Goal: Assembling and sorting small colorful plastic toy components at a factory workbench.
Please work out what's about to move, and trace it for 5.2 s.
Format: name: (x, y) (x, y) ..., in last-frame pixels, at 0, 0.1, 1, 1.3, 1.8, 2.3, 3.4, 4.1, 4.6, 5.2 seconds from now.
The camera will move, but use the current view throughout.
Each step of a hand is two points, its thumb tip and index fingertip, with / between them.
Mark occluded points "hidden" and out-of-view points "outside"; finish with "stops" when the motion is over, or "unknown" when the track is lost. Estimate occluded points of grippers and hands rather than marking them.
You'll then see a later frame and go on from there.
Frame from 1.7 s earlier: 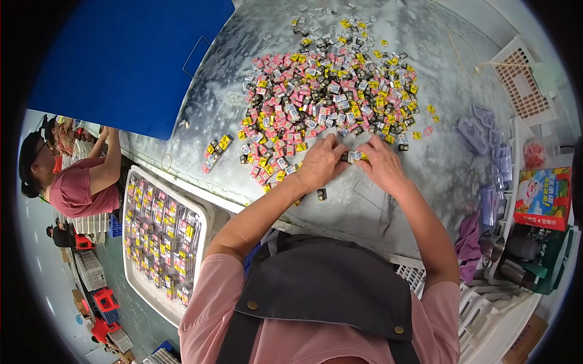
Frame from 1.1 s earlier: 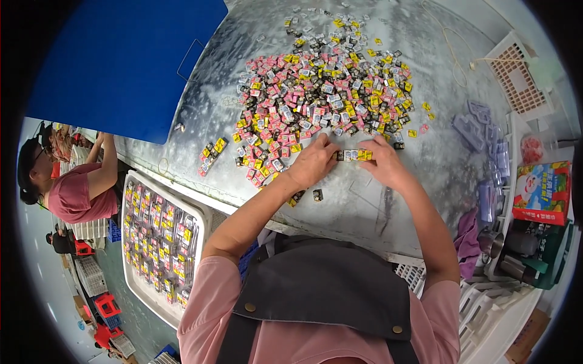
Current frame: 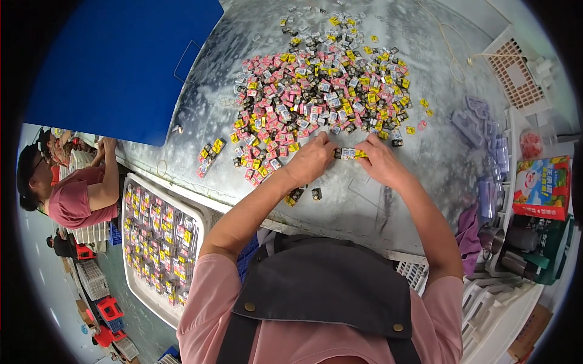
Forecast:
long row of small multicolored blocks: (348, 154) (349, 154) (374, 196) (372, 194) (371, 192) (368, 191) (371, 198) stops
short row of small multicolored blocks: hidden hidden hidden hidden hidden hidden (372, 149) (361, 152) (362, 156) (364, 162)
left hand: (331, 159)/(336, 148) (332, 159)/(337, 148) (351, 195)/(364, 187) (347, 191)/(360, 184) (342, 192)/(354, 180) (355, 214)/(364, 185) (358, 129)/(356, 122) (358, 130)/(349, 124) (352, 168)/(353, 156) (347, 159)/(351, 150)
right hand: (363, 159)/(358, 150) (364, 159)/(360, 150) (382, 209)/(384, 199) (382, 213)/(383, 201) (378, 223)/(383, 205) (359, 219)/(371, 192) (376, 153)/(378, 145) (366, 156)/(365, 151) (368, 164)/(364, 150) (369, 165)/(364, 155)

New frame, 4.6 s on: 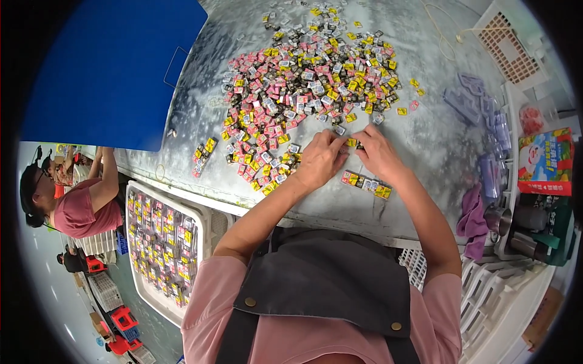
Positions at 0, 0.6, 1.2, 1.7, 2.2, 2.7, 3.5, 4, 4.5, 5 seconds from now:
short row of small multicolored blocks: (354, 143) (356, 148) (353, 146) (356, 145) (355, 145) (334, 150) (348, 148) (355, 142) (342, 150) (338, 151)
left hand: (344, 155)/(344, 143) (339, 147)/(342, 138) (344, 152)/(347, 141) (331, 139)/(330, 129) (332, 139)/(335, 135) (305, 133)/(305, 128) (319, 120)/(320, 114) (334, 149)/(335, 137) (324, 146)/(324, 133) (309, 161)/(308, 151)
right hand: (361, 151)/(355, 136) (362, 151)/(356, 142) (356, 153)/(351, 139) (357, 152)/(356, 141) (356, 152)/(356, 142) (333, 153)/(330, 137) (347, 153)/(346, 141) (357, 148)/(355, 136) (355, 151)/(341, 144) (343, 159)/(336, 143)

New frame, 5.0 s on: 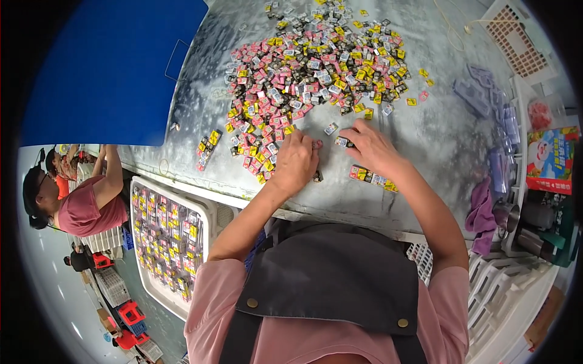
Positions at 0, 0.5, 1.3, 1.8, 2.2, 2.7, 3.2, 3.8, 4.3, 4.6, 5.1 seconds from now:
short row of small multicolored blocks: (345, 142) (340, 142) (341, 141) (376, 163) (387, 177) (389, 181) (391, 180) stops
left hand: (316, 153)/(314, 142) (334, 145)/(332, 138) (335, 144)/(335, 136) (365, 161)/(363, 150) (373, 167)/(371, 161) (373, 169)/(374, 163) (372, 181)/(377, 161) (326, 178)/(326, 152) (370, 194)/(376, 163) (359, 185)/(363, 154) (361, 187)/(366, 156)
right hand: (351, 150)/(343, 134) (352, 150)/(344, 136) (347, 149)/(347, 135) (378, 163)/(377, 151) (384, 172)/(384, 160) (384, 185)/(386, 168) (367, 203)/(383, 169) (359, 202)/(370, 167) (373, 203)/(392, 171) (385, 184)/(400, 159) (368, 189)/(378, 162)

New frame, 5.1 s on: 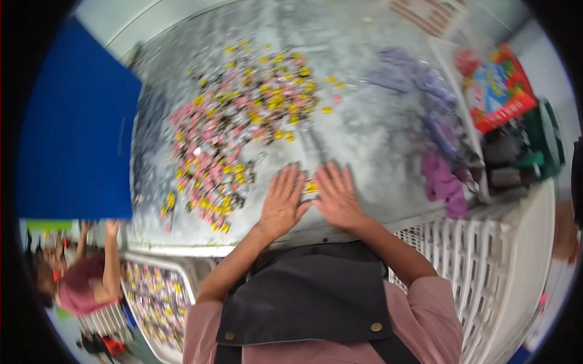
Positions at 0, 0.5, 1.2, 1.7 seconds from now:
right hand: (317, 203)/(316, 176) (386, 186)/(392, 171) (429, 178)/(435, 171) (433, 170)/(436, 174)

